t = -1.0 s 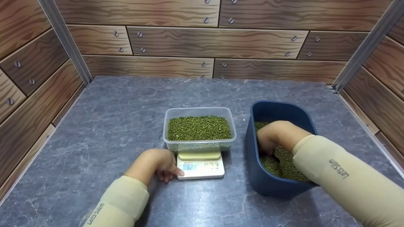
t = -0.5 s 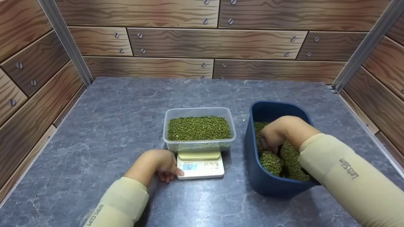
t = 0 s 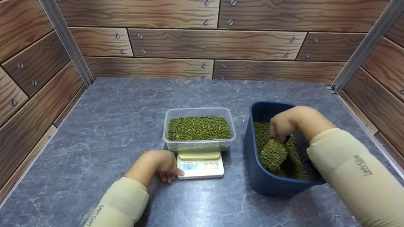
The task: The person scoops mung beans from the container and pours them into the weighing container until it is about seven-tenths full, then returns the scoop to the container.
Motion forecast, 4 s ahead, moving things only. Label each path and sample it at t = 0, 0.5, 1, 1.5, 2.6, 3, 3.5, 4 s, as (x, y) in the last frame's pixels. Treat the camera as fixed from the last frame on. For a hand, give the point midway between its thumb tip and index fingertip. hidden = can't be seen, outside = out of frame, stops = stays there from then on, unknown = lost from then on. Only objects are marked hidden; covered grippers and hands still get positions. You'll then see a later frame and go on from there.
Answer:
black plastic scoop: (274, 153) (280, 141) (287, 130) (293, 121) (271, 112) (242, 112) (219, 109) hidden
right hand: (287, 138) (295, 128) (304, 122) (309, 118) (286, 110) (260, 111) (237, 109) unknown

